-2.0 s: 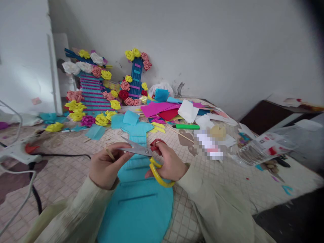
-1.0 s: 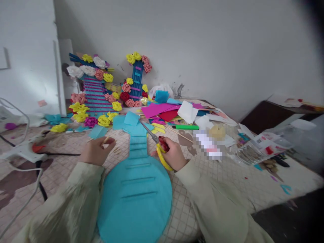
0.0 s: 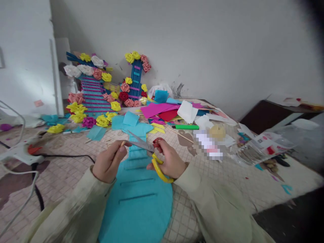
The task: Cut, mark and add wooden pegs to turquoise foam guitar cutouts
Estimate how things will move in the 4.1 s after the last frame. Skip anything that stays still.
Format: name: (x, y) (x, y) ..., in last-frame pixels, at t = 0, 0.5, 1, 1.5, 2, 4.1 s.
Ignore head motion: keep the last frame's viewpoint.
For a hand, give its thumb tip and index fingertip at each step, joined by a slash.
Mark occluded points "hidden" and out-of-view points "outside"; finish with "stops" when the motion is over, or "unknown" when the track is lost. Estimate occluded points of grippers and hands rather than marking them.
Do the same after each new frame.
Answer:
scissors with red and yellow handles: (153, 152) (151, 155) (152, 155) (155, 151) (177, 131) (161, 140)
long wooden skewer: (123, 144) (121, 160) (120, 160) (125, 155) (119, 157) (92, 145)
left hand: (124, 147)/(129, 146) (129, 155)/(133, 161) (129, 154)/(131, 162) (129, 155)/(137, 150) (126, 146)/(125, 138) (98, 138)/(100, 133)
right hand: (148, 164)/(154, 150) (145, 169)/(153, 153) (146, 169)/(154, 155) (149, 163)/(157, 151) (172, 129)/(173, 139) (157, 150)/(161, 145)

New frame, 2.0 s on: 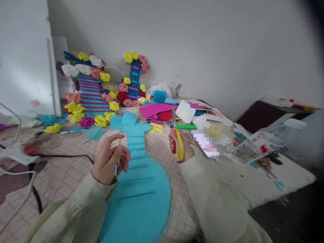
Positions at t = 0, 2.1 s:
scissors with red and yellow handles: (175, 131) (160, 139)
long wooden skewer: (118, 157) (91, 144)
left hand: (125, 145)/(124, 138) (96, 138)/(99, 133)
right hand: (170, 128)/(171, 138) (155, 149)/(159, 145)

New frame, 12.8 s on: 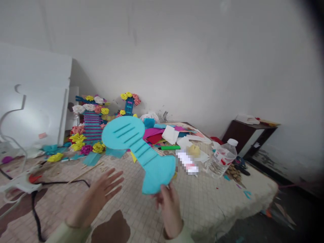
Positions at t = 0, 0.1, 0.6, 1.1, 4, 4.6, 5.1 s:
turquoise foam guitar cutout: (138, 147) (135, 147) (125, 158) stops
white marker pen: (66, 160) (66, 160) (66, 160) (66, 160) hidden hidden (143, 186)
left hand: (103, 175)/(114, 169) (115, 178)/(120, 173) (111, 192)/(109, 184) (109, 209)/(108, 194) (94, 157)/(91, 153) (89, 147)/(89, 144) (140, 190)/(144, 184)
right hand: (163, 182)/(162, 183) (152, 182)/(152, 180) (152, 187)/(150, 189) (167, 172)/(165, 164) (171, 204)/(173, 193) (169, 204)/(166, 206) (144, 188)/(142, 188)

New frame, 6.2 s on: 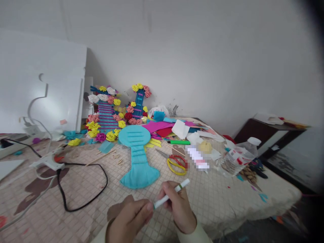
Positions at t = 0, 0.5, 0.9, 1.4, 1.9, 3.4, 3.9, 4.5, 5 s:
turquoise foam guitar cutout: (137, 150) (137, 150) (137, 150) (137, 150) (140, 148) (141, 143) stops
white marker pen: (171, 194) (201, 169) (170, 144) (159, 157) (156, 159) (161, 151) (164, 150) (195, 149) (192, 144)
small white marker cap: hidden (127, 187) (107, 169) (92, 155) stops
left hand: (152, 203)/(145, 225) (127, 176)/(121, 195) (100, 151)/(95, 155) (117, 158)/(116, 159) (137, 168)/(134, 172) (133, 168)/(134, 162) (136, 173)/(135, 162) stops
right hand: (164, 182)/(160, 201) (196, 160)/(188, 169) (165, 138)/(159, 137) (153, 154)/(151, 149) (150, 159)/(149, 151) (157, 147)/(155, 143) (153, 151)/(153, 153) (191, 145)/(190, 146) (185, 138)/(180, 141)

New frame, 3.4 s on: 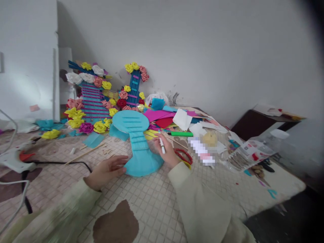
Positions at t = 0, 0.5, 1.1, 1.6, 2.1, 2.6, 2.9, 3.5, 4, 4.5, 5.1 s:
white marker pen: (162, 145) (166, 145) (201, 143) (200, 137) (157, 146) (152, 157) stops
left hand: (126, 168)/(128, 158) (131, 172)/(130, 159) (131, 173)/(130, 159) (132, 173)/(130, 159) (130, 173)/(132, 159) (131, 174)/(132, 159) (131, 174)/(132, 159) (132, 172)/(132, 159) (131, 168)/(132, 159) stops
right hand: (157, 141)/(155, 135) (152, 146)/(152, 148) (198, 138)/(196, 139) (192, 130)/(185, 133) (142, 150)/(143, 150) (139, 162)/(139, 163) stops

